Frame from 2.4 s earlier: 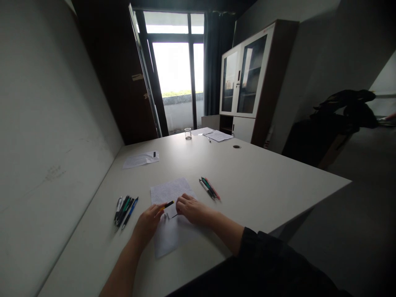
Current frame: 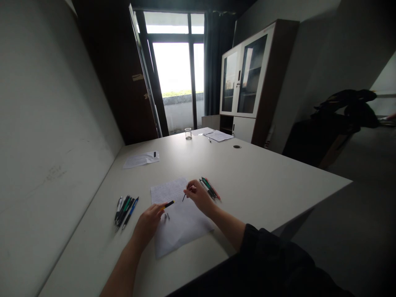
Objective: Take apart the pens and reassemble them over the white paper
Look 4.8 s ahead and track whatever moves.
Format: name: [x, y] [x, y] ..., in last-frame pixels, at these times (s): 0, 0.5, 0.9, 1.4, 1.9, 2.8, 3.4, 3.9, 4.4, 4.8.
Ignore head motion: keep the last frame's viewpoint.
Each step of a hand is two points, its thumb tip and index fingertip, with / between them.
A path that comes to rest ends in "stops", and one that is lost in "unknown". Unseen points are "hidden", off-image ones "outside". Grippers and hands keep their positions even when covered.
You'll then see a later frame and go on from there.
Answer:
thin ink refill: [185, 194] [185, 194] [184, 196] [184, 193] [179, 197] [178, 196] [177, 199] [177, 202] hidden hidden
right hand: [185, 191]/[189, 189] [185, 191]/[190, 189] [185, 191]/[189, 189] [185, 190]/[189, 188] [182, 195]/[186, 192] [184, 193]/[184, 194] [180, 200]/[180, 198] [179, 202]/[180, 203] [178, 204]/[179, 206] [178, 204]/[179, 207]

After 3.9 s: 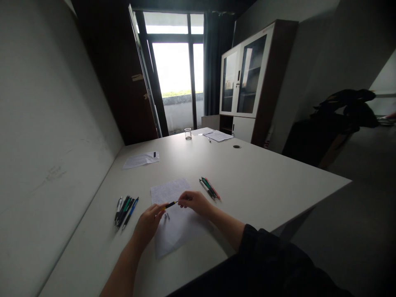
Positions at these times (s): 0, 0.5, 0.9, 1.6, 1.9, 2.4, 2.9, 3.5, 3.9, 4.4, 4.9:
small pen spring: [165, 217] [165, 217] [165, 217] [165, 217] [165, 217] [165, 217] [171, 217] [176, 196] stops
right hand: [179, 202]/[179, 203] [178, 204]/[179, 206] [178, 204]/[179, 208] [177, 209]/[176, 209] [172, 218]/[170, 212] [170, 219]/[167, 214] [173, 219]/[170, 214] [179, 194]/[180, 193] stops

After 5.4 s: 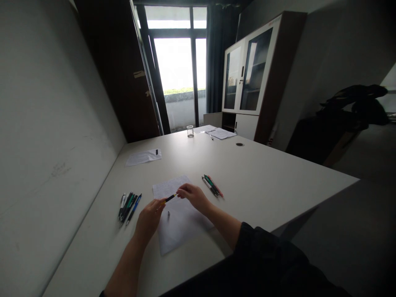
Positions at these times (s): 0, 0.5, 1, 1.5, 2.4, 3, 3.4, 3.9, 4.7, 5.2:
silver pen tip cone: [169, 214] [169, 214] [169, 214] [169, 214] [177, 193] [176, 194] [175, 196] [177, 197] hidden hidden
right hand: [178, 192]/[178, 192] [176, 195]/[177, 196] [177, 195]/[177, 196] [174, 206]/[172, 204] [177, 195]/[176, 195] [178, 194]/[177, 193] [176, 197]/[175, 195] [176, 197]/[176, 199] [176, 197]/[179, 204] [176, 200]/[177, 200]

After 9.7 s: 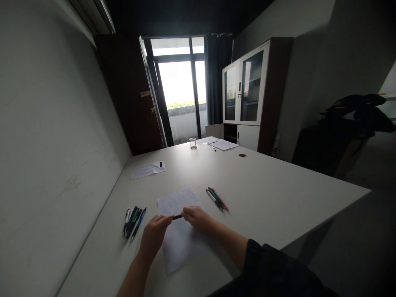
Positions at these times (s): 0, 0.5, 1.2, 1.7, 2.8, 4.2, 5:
yellow and black pen: [173, 218] [172, 217] [173, 217] [173, 216] [173, 208] [172, 211] [185, 205]
left hand: [170, 220]/[174, 217] [169, 220]/[174, 216] [170, 221]/[174, 216] [170, 221]/[174, 217] [164, 214]/[162, 211] [162, 214]/[160, 212] [158, 210]/[156, 209]
right hand: [182, 214]/[186, 221] [182, 215]/[182, 218] [183, 213]/[186, 221] [183, 212]/[186, 220] [188, 202]/[188, 211] [185, 207]/[185, 215] [186, 211]/[185, 190]

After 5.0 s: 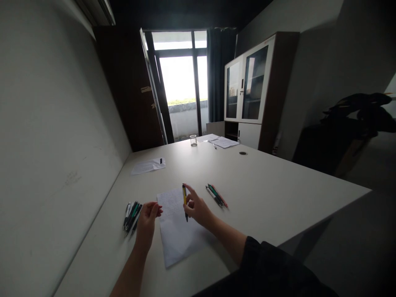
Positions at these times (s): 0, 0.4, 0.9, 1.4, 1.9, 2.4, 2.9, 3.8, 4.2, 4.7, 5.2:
yellow and black pen: [185, 201] [189, 198] [190, 197] [189, 198] [189, 200] [189, 198] [183, 200] [171, 203] stops
silver pen tip cone: [187, 220] [185, 214] [186, 214] [185, 215] [186, 216] [181, 213] [170, 208] [165, 217] stops
left hand: [158, 205]/[156, 205] [152, 205]/[152, 205] [153, 205]/[154, 206] [153, 205]/[154, 207] [153, 205]/[154, 207] [157, 209]/[158, 209] [163, 226]/[163, 214] stops
right hand: [185, 207]/[185, 186] [189, 200]/[196, 179] [190, 198]/[195, 180] [189, 199]/[193, 182] [189, 200]/[193, 182] [185, 201]/[189, 191] [176, 201]/[172, 205] [165, 208]/[168, 213] stops

